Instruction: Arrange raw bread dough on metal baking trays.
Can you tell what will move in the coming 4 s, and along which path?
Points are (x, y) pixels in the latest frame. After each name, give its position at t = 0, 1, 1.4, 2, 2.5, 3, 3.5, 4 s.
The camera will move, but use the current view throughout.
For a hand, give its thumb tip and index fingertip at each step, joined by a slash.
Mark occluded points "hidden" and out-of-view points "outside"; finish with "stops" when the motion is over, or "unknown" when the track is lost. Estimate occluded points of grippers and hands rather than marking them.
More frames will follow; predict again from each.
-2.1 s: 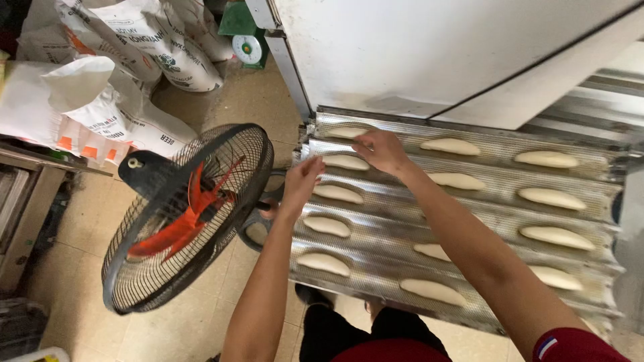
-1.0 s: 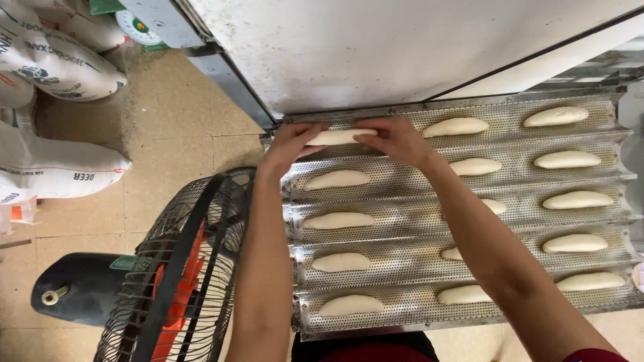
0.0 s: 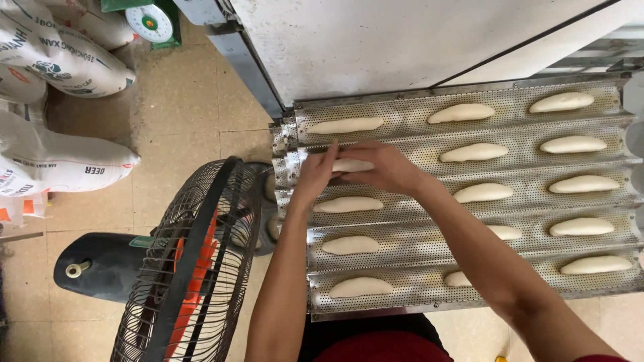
left hand: (337, 144)/(345, 155) (329, 166)/(318, 158) (323, 185)/(322, 182) (339, 190)/(343, 182) (324, 206)/(304, 211) (336, 232)/(337, 240) (341, 243)/(342, 230) (329, 244)/(320, 232)
right hand: (349, 182)/(339, 163) (386, 169)/(387, 156) (332, 210)/(326, 201) (366, 207)/(358, 187) (385, 216)/(384, 201) (343, 266)/(334, 249) (367, 253)/(362, 229) (394, 250)/(395, 236)

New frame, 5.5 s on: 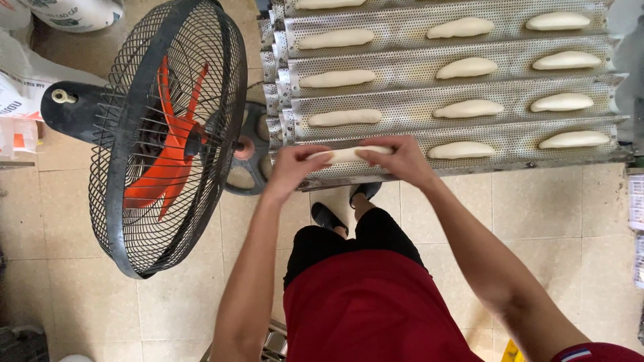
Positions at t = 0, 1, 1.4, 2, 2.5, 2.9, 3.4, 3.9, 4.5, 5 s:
raw dough roll: (348, 155) (371, 153) stops
raw dough roll: (460, 28) (460, 28) (460, 28) (460, 28) (460, 28) (473, 33) (471, 37) (477, 31) stops
raw dough roll: (467, 68) (467, 68) (467, 68) (467, 68) (467, 68) (467, 68) (467, 68) (467, 68) (467, 68) (473, 81)
left hand: (328, 158)/(329, 150) (353, 121)/(344, 113) outside outside outside outside (490, 25)/(476, 26) (472, 13)/(459, 22) (458, 27)/(435, 24) (482, 63)/(473, 72)
right hand: (360, 155)/(357, 142) (440, 88)/(435, 81) outside outside outside (489, 22)/(485, 12) (498, 35)/(493, 12) (508, 22)/(501, 13) (503, 47)/(497, 39) (498, 81)/(491, 59)

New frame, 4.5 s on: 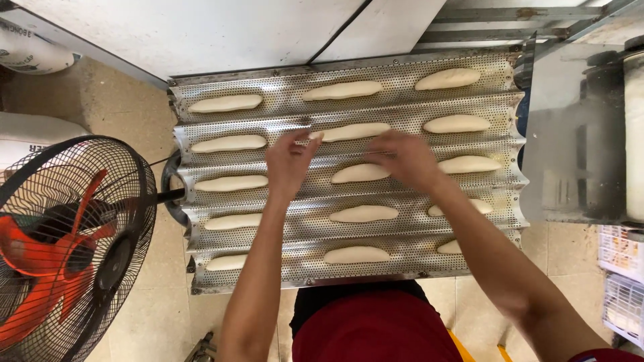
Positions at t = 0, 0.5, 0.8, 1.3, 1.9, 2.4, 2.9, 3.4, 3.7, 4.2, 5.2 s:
raw dough roll: (356, 255) (356, 255) (356, 255) (356, 255) (356, 255) (356, 255) (356, 255) (356, 255) (356, 255) (368, 261) (367, 265)
left hand: (323, 141)/(308, 130) (355, 170)/(355, 172) (362, 170)/(360, 158) (336, 178)/(335, 172) (337, 192)/(336, 182) (368, 207)/(369, 211) (364, 212)/(367, 202) (344, 221)/(332, 216) (340, 223)/(324, 212) (354, 242)/(355, 249) (337, 263)/(333, 256)
right hand: (370, 160)/(366, 150) (371, 190)/(364, 167) (385, 180)/(375, 159) (400, 175)/(398, 162) (401, 185)/(400, 173) (370, 236)/(361, 223) (387, 222)/(379, 203) (398, 221)/(401, 206) (397, 228)/(398, 212) (369, 281)/(357, 263) (396, 267)/(395, 249)

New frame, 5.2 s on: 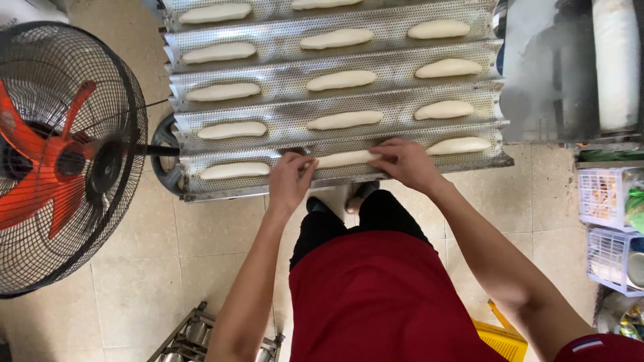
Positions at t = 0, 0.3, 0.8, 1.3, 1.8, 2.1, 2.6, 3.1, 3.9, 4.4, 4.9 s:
raw dough roll: (344, 159) (341, 146) stops
raw dough roll: (439, 30) (439, 30) (439, 30) (439, 30) (439, 30) (439, 30) (440, 22) (442, 15) (451, 19) (452, 13) (452, 13)
raw dough roll: (449, 68) (449, 68) (449, 68) (449, 68) (449, 68) (449, 68) (449, 68) (449, 68) (449, 68) (441, 54) (452, 53)
left hand: (317, 164)/(314, 161) (329, 119)/(325, 114) outside outside outside outside outside (449, 5)/(438, 5) (411, 30)/(406, 28) (437, 37)/(434, 33) (462, 51)/(448, 47)
right hand: (374, 164)/(372, 149) (412, 97)/(409, 84) outside outside outside outside (437, 27)/(430, 17) (460, 22)/(454, 8) (491, 12)/(492, 1) (442, 60)/(434, 51) (465, 62)/(459, 44)

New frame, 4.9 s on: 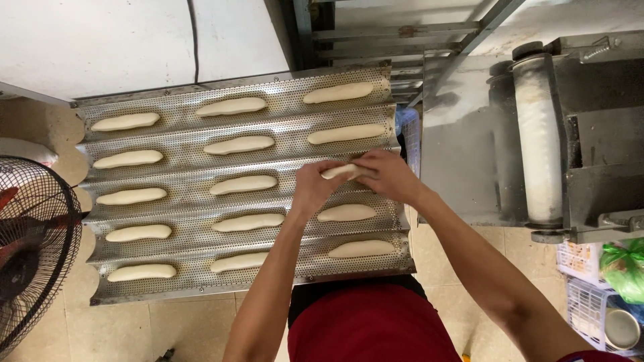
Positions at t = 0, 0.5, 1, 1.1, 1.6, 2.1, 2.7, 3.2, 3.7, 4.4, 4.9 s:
raw dough roll: (346, 171) (353, 170) (347, 176) (346, 181) stops
raw dough roll: (361, 248) (361, 248) (361, 248) (361, 248) (361, 248) (361, 248) (361, 248) (361, 248) (354, 255) (357, 255) (329, 301)
left hand: (349, 175)/(343, 164) (330, 170)/(329, 164) (315, 178)/(312, 173) (313, 183)/(308, 176) (332, 204)/(339, 210) (347, 218)/(347, 203) (317, 218)/(317, 208) (316, 222)/(312, 213) (343, 238)/(349, 240) (329, 249)/(332, 241) (282, 223)/(277, 218)
right hand: (359, 180)/(355, 160) (374, 169)/(372, 159) (378, 179)/(377, 164) (376, 188)/(376, 174) (339, 234)/(332, 222) (366, 229)/(359, 205) (381, 215)/(382, 202) (375, 216)/(377, 199) (355, 270)/(347, 252) (384, 251)/(385, 236) (331, 299)/(325, 286)

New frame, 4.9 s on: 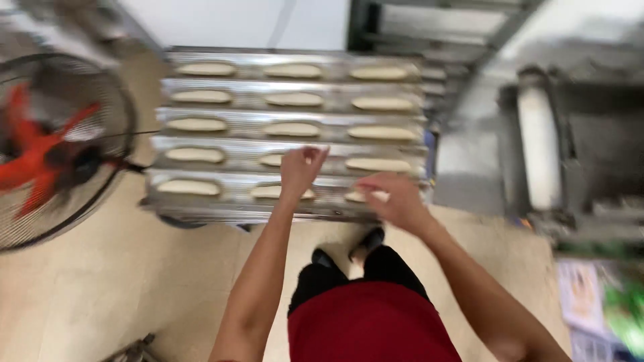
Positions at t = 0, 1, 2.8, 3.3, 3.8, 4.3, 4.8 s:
perforated metal baking tray with dough: hidden hidden (323, 210) (324, 150) (317, 140) (289, 121) (289, 121)
raw dough roll: hidden hidden (167, 172) (206, 79) (212, 67) (205, 62) (221, 65)
left hand: (328, 149)/(322, 152) outside unknown
right hand: (364, 193)/(361, 183) outside (445, 189)/(453, 191) (465, 141)/(460, 154) (429, 105)/(445, 103) (199, 70)/(198, 62) (213, 64)/(209, 51)

